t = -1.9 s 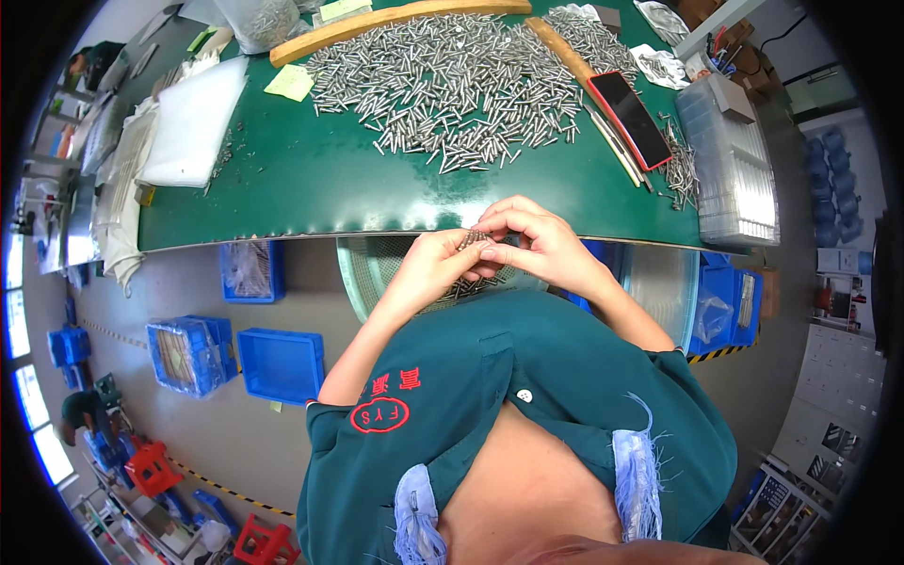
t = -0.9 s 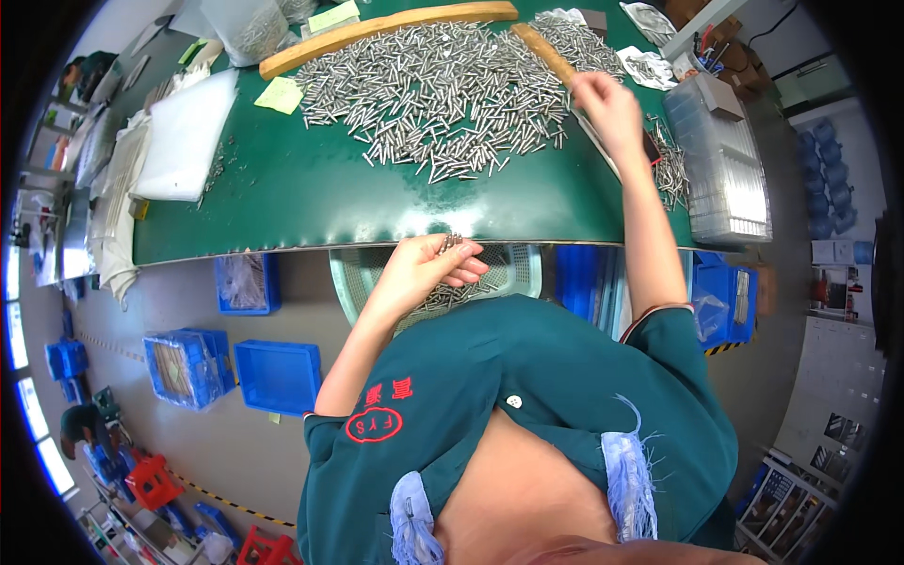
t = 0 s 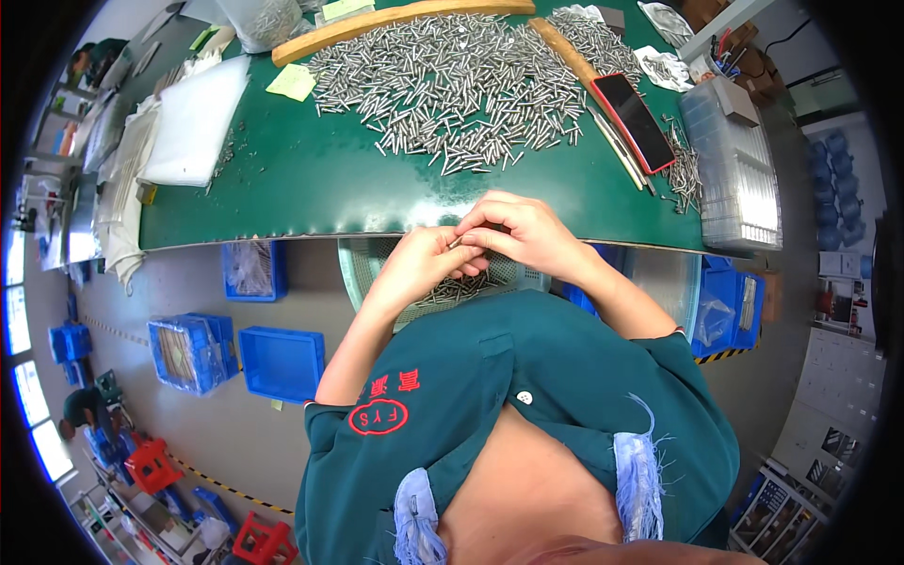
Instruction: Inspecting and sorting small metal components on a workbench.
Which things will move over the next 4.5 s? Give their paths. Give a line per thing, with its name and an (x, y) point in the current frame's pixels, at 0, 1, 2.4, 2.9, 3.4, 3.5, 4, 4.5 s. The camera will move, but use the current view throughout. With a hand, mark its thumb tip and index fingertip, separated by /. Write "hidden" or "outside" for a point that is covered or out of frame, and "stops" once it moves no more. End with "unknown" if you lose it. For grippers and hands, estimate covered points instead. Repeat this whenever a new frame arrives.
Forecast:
bunch of small metal pins: hidden hidden (476, 193) (481, 199) (483, 201) (483, 203) (486, 238) (488, 243)
left hand: (476, 248)/(482, 249) (462, 175)/(459, 157) (454, 200)/(459, 191) (461, 207)/(459, 192) (463, 217)/(462, 202) (464, 219)/(464, 205) (478, 238)/(497, 244) (493, 247)/(502, 257)
right hand: (471, 242)/(461, 226) (485, 190)/(490, 175) (496, 201)/(492, 192) (485, 212)/(482, 190) (490, 216)/(484, 187) (486, 214)/(482, 189) (492, 246)/(487, 231) (497, 256)/(486, 226)

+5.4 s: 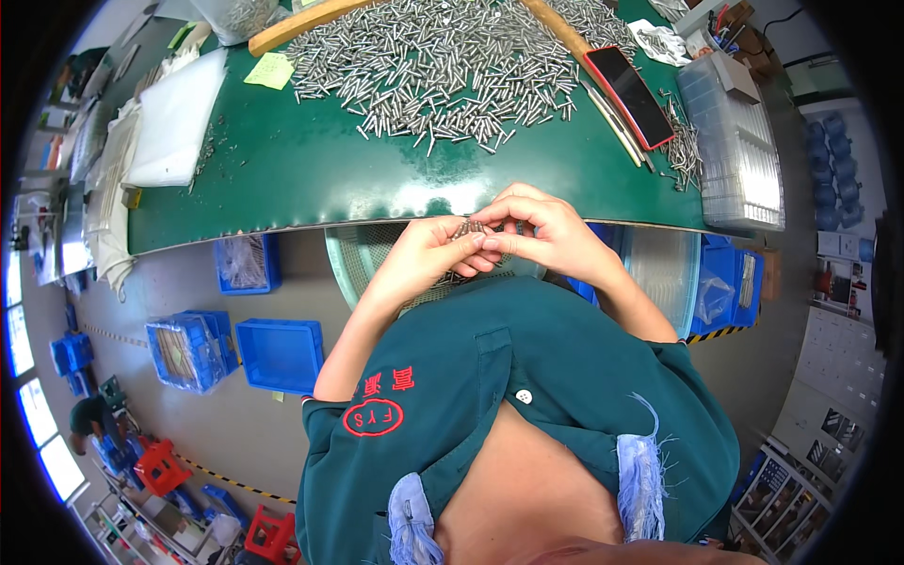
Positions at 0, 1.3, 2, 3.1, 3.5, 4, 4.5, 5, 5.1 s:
left hand: (481, 232)/(491, 240) (481, 248)/(487, 249) (428, 201)/(439, 198) (445, 178)/(468, 161) (456, 163)/(454, 148) (455, 176)/(458, 167) (462, 187)/(463, 176) unknown
right hand: (489, 243)/(477, 219) (478, 224)/(469, 220) (487, 221)/(479, 217) (509, 179)/(516, 171) (488, 175)/(492, 162) (491, 173)/(498, 166) (487, 180)/(491, 168) stops

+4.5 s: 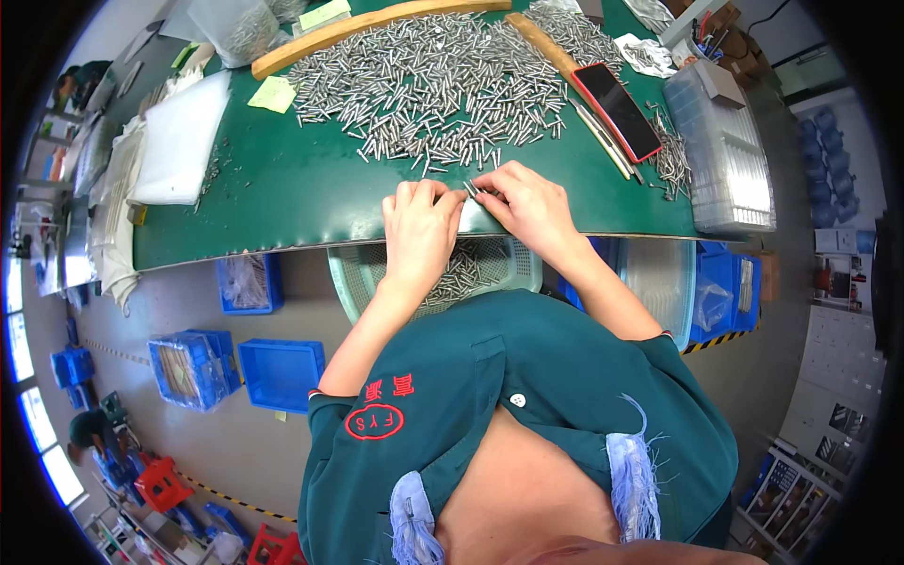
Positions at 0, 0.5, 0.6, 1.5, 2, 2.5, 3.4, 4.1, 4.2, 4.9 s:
bunch of small metal pins: (472, 191) (467, 192) (466, 191) (464, 188) (463, 186) (469, 191) (450, 205) (461, 210) (464, 217) (464, 241)
right hand: (482, 200)/(485, 189) (480, 200)/(485, 193) (480, 200)/(487, 193) (529, 125)/(528, 124) (568, 31)/(563, 24) (467, 204)/(468, 186) (462, 213)/(460, 195) (461, 222)/(460, 203) (465, 227)/(465, 209) (482, 242)/(462, 216)

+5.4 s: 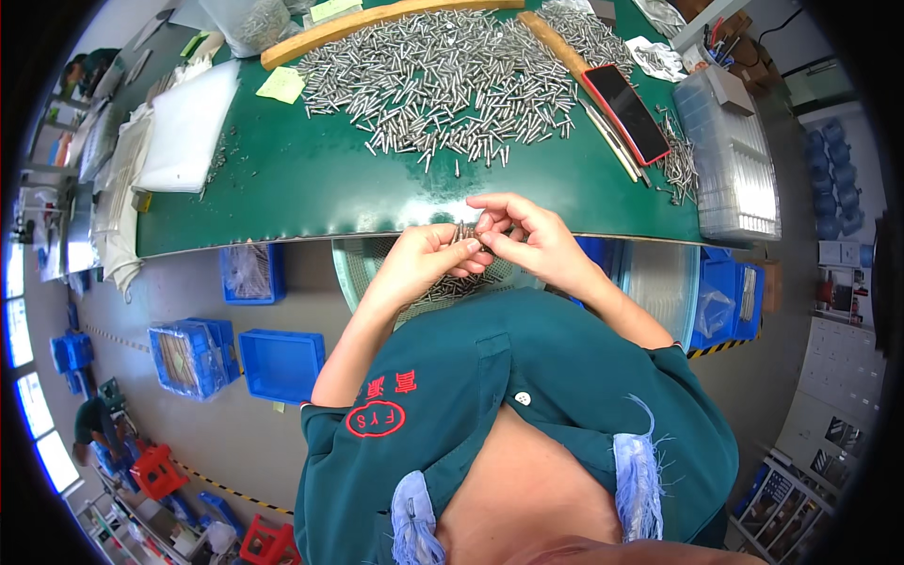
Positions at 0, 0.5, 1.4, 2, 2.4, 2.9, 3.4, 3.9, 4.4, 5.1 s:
bunch of small metal pins: (466, 233) (466, 235) (489, 223) (499, 223) hidden hidden hidden hidden hidden hidden
bunch of small metal pins: hidden hidden hidden hidden hidden hidden (435, 167) (447, 180) (444, 193) (445, 194)
left hand: (475, 239)/(482, 250) (478, 243)/(483, 250) (471, 254)/(478, 247) (314, 186)/(333, 208) (247, 186)/(238, 180) (394, 166)/(381, 142) (428, 182)/(425, 159) (436, 188)/(434, 174) (433, 190)/(431, 183) (428, 207)/(432, 196)
right hand: (490, 236)/(471, 204) (485, 238)/(469, 220) (492, 203)/(478, 210) (497, 206)/(480, 208) (472, 235)/(469, 228) (467, 194)/(461, 169) (473, 186)/(472, 172) (463, 190)/(467, 182) (458, 203)/(464, 194) (445, 204)/(448, 183)

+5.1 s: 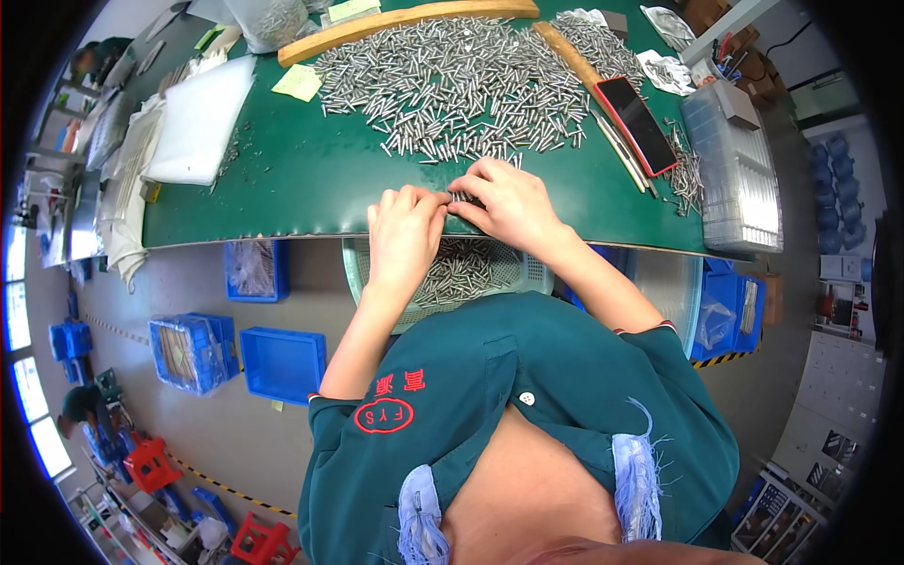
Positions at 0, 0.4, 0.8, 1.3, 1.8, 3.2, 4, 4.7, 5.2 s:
bunch of small metal pins: (458, 198) (482, 233) (485, 241) (479, 243) (477, 244) hidden hidden hidden hidden
left hand: (440, 211)/(444, 200) (473, 235)/(494, 243) (488, 243)/(499, 255) (486, 246)/(494, 256) (486, 248)/(492, 255) (439, 181)/(460, 162) (426, 165)/(425, 151) (432, 189)/(429, 179) (414, 173)/(416, 161)
right hand: (457, 208)/(460, 188) (485, 243)/(481, 225) (493, 259)/(485, 232) (492, 255)/(481, 233) (502, 220)/(496, 212) (546, 170)/(528, 182) (488, 190)/(479, 172) (461, 192)/(458, 176) (455, 203)/(453, 182)

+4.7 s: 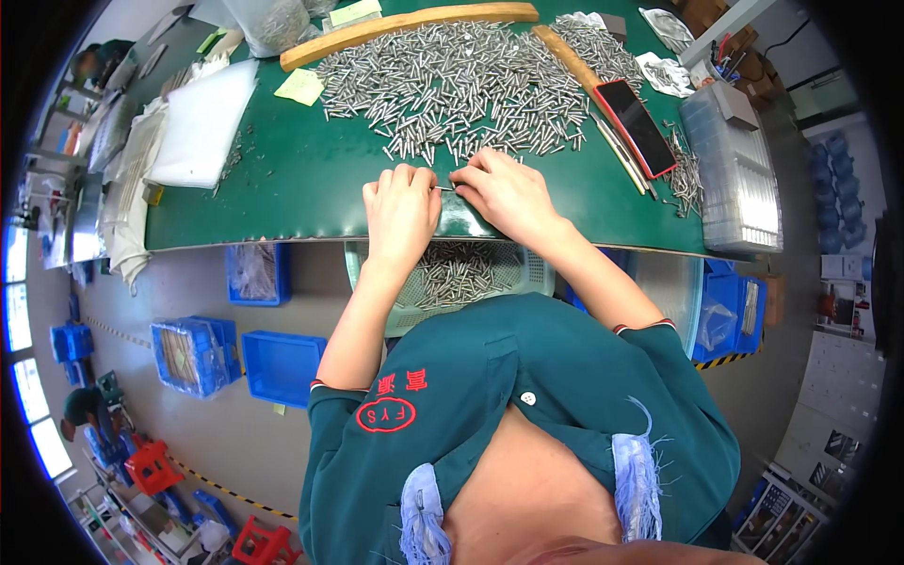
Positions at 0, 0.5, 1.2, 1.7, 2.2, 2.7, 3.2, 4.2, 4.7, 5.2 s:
bunch of small metal pins: (445, 188) (459, 195) (473, 199) (473, 202) (471, 201) (473, 204) (487, 198) (468, 202) (477, 206) (489, 246)
left hand: (433, 192)/(430, 182) (416, 176)/(417, 164) (419, 169)/(419, 150) (419, 171)/(419, 160) (445, 207)/(442, 202) (446, 216)/(454, 206) (478, 214)/(480, 198) (445, 213)/(446, 202) (474, 260)/(486, 255) (485, 244)/(498, 252)
right hand: (463, 195)/(459, 180) (456, 206)/(454, 186) (471, 209)/(471, 193) (471, 212)/(474, 197) (469, 217)/(475, 193) (468, 212)/(472, 194) (497, 177)/(490, 175) (497, 211)/(495, 193) (477, 219)/(476, 200) (492, 262)/(482, 236)

